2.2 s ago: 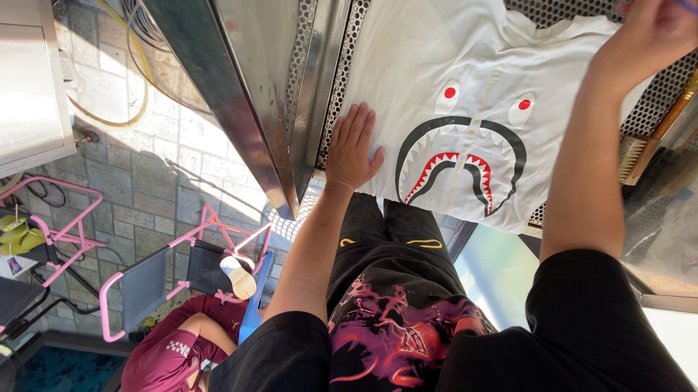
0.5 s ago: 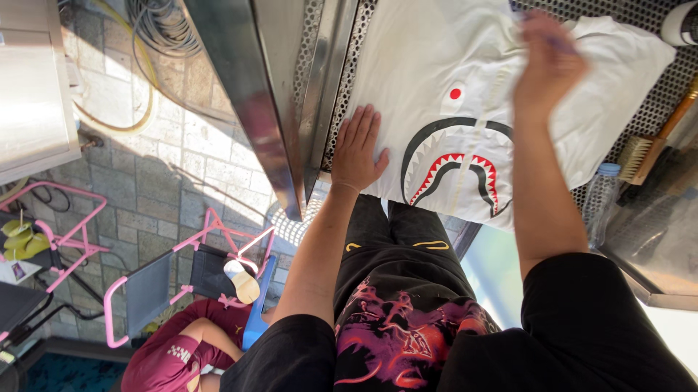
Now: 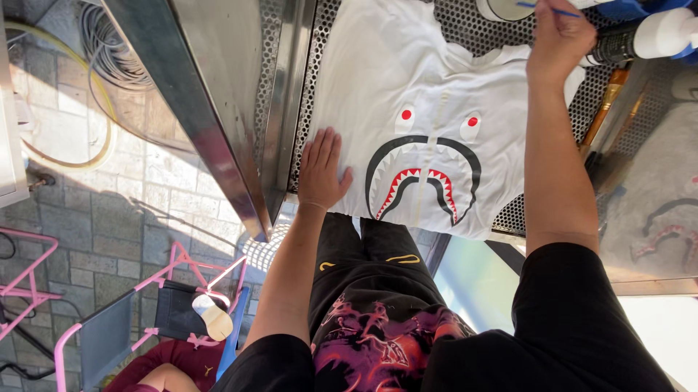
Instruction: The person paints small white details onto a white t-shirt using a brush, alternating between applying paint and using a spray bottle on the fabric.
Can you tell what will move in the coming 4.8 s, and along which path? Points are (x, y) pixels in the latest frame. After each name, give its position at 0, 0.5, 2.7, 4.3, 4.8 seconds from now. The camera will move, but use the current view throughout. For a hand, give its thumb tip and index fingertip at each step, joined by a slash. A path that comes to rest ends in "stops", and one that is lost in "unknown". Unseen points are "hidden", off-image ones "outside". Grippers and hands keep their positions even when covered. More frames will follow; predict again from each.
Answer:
thin blue paintbrush: (546, 9) (444, 84) hidden hidden hidden
left hand: (348, 169)/(337, 134) (348, 167)/(336, 132) (347, 169)/(337, 138) (345, 167)/(341, 144) (348, 155)/(334, 125)
right hand: outside (452, 79)/(447, 78) unknown

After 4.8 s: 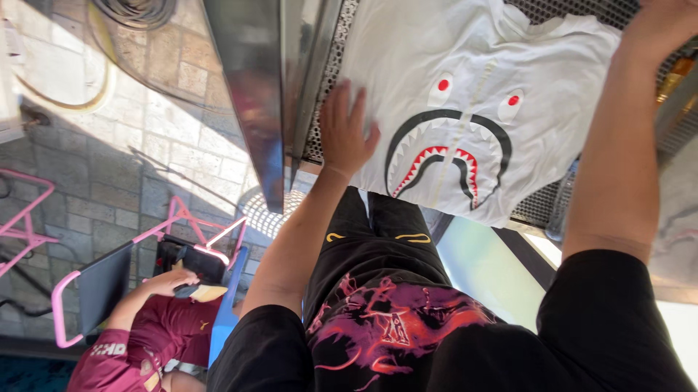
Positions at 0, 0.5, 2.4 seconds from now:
left hand: (371, 125)/(360, 91) (371, 121)/(356, 91) (357, 133)/(343, 106)

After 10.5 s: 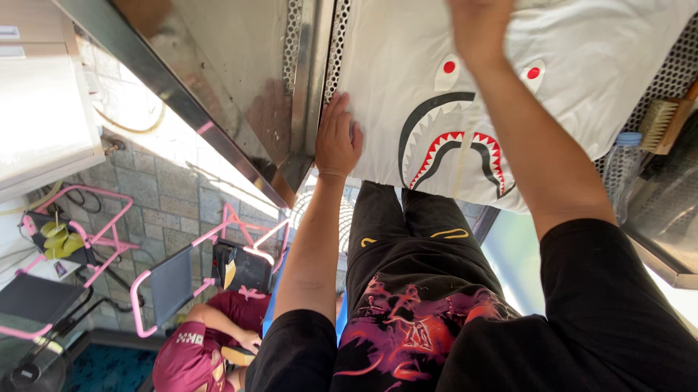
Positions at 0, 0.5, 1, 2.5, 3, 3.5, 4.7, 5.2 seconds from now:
thin blue paintbrush: hidden hidden outside (631, 104) hidden hidden (667, 93) hidden
left hand: (354, 123)/(351, 118) (353, 126)/(349, 118) (355, 123)/(351, 112) (352, 135)/(348, 121) (353, 134)/(348, 114) (350, 140)/(345, 121) (354, 138)/(349, 117) (356, 132)/(350, 111)

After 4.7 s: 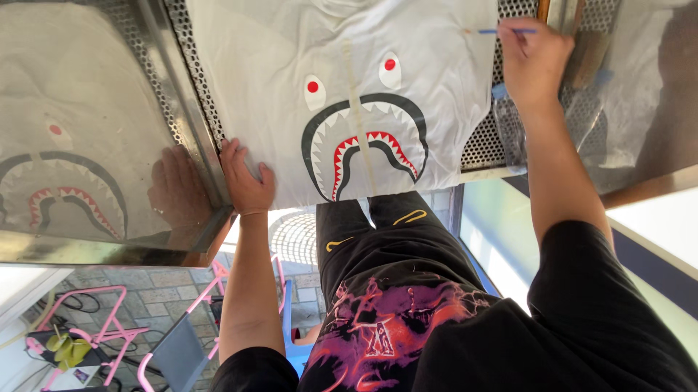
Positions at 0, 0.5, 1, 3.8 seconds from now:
thin blue paintbrush: (499, 32) hidden hidden (464, 29)

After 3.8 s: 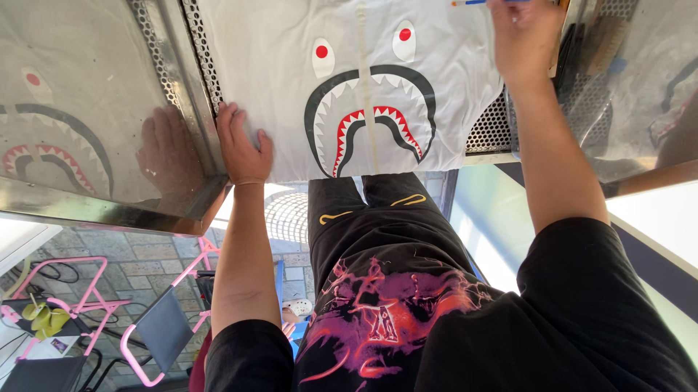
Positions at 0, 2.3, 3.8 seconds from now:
thin blue paintbrush: (487, 1) hidden outside

